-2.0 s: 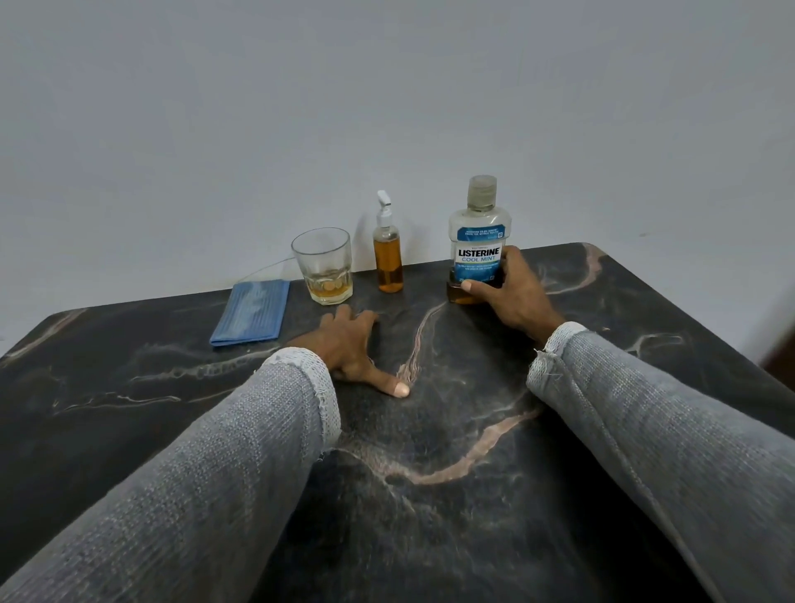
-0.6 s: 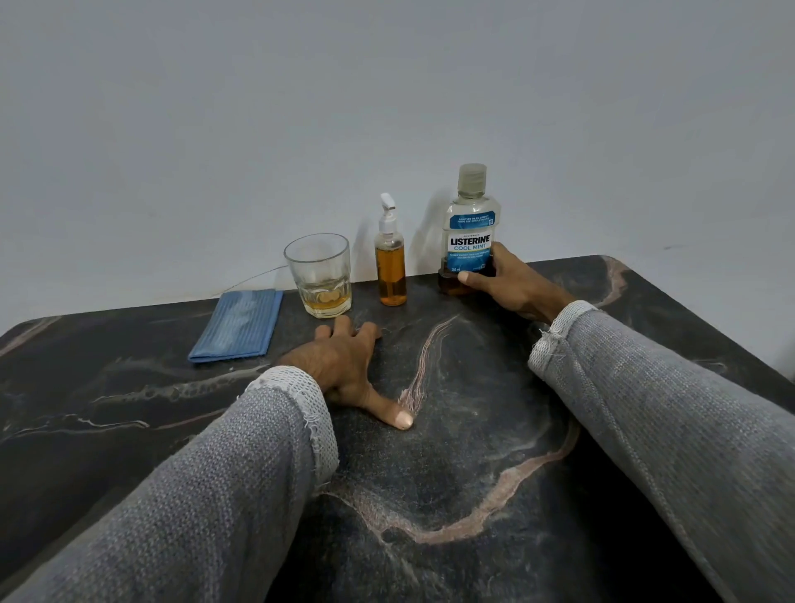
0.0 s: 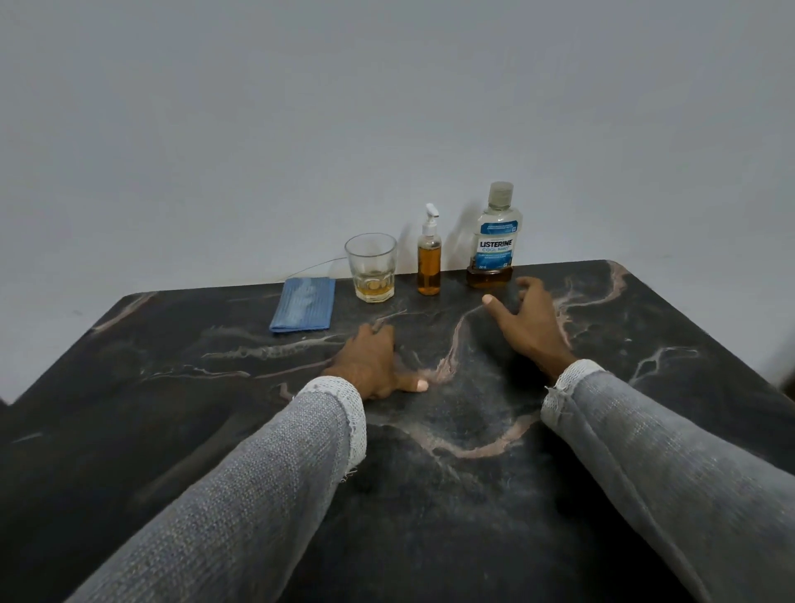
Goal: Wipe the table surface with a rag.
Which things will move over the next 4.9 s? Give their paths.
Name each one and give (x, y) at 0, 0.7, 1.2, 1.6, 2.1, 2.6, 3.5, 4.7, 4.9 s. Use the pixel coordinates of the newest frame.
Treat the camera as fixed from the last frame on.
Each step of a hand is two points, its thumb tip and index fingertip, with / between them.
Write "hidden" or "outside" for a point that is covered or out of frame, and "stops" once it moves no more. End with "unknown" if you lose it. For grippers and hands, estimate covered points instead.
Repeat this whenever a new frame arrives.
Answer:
folded blue rag: (304, 305) (298, 305) (299, 303) (337, 343) (407, 484) (361, 434) (346, 427) (489, 535) (557, 478)
left hand: (428, 388)/(393, 336) (326, 397)/(303, 350) (327, 395)/(302, 351) (308, 417)/(298, 401) (303, 514)/(304, 449) (254, 473)/(288, 431) (229, 451)/(258, 424) (386, 562)/(357, 463) (386, 559)/(363, 450)
right hand: (484, 298)/(518, 278) (304, 324)/(310, 314) (317, 322)/(313, 306) (366, 344)/(368, 344) (424, 484)/(438, 463) (331, 449)/(348, 403) (321, 440)/(339, 393) (477, 558)/(467, 484) (548, 486)/(542, 432)

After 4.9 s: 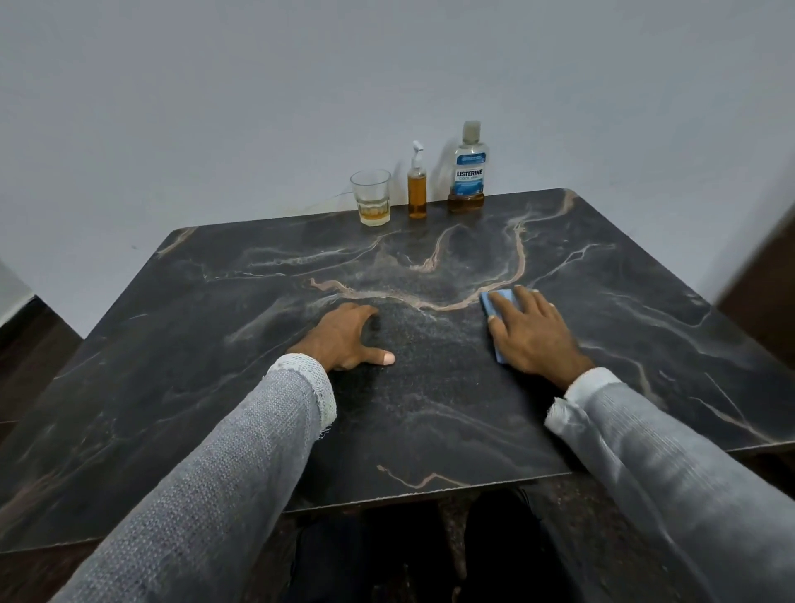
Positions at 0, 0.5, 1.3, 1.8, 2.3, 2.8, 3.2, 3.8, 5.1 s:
folded blue rag: (502, 317) (446, 331) (422, 287) (484, 268) (434, 289) (451, 233) (428, 271) (355, 261) (389, 299)
left hand: (393, 358)/(374, 308) (394, 359)/(381, 305) (394, 360)/(382, 299) (394, 362)/(382, 299) (392, 362)/(382, 299) (383, 361)/(384, 295) (375, 304)/(363, 274) (314, 269)/(308, 249) (323, 270)/(320, 255)
right hand: (495, 318)/(494, 292) (433, 342)/(431, 310) (410, 296)/(413, 273) (476, 270)/(484, 254) (426, 293)/(430, 272) (437, 237)/(448, 224) (421, 274)/(425, 254) (343, 267)/(349, 250) (381, 301)/(381, 275)

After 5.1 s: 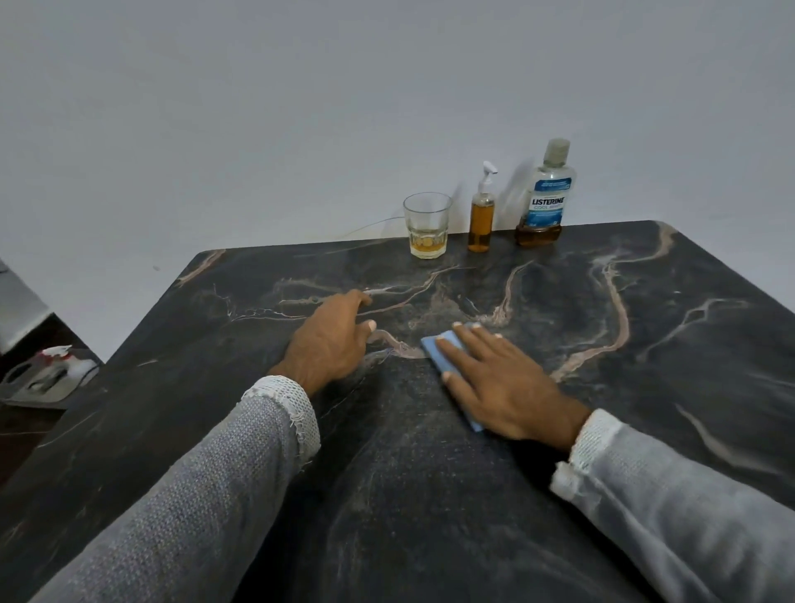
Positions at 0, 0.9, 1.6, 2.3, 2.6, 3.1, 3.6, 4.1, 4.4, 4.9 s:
folded blue rag: (455, 364) (540, 396) (537, 402) (498, 275) (482, 282) (382, 304) (477, 319) (359, 409) (434, 329) (381, 298)
left hand: (371, 321)/(367, 299) (436, 371)/(410, 344) (457, 363)/(423, 337) (485, 363)/(454, 319) (449, 345)/(430, 316) (370, 317)/(378, 295) (335, 335)/(344, 303) (313, 337)/(319, 305) (317, 340)/(324, 307) (334, 355)/(327, 319)
right hand: (446, 368)/(442, 329) (531, 411)/(518, 362) (527, 422)/(513, 370) (482, 286)/(482, 266) (473, 285)/(474, 265) (362, 332)/(357, 304) (468, 328)/(470, 300) (344, 427)/(341, 380) (421, 336)/(429, 307) (361, 320)/(373, 292)

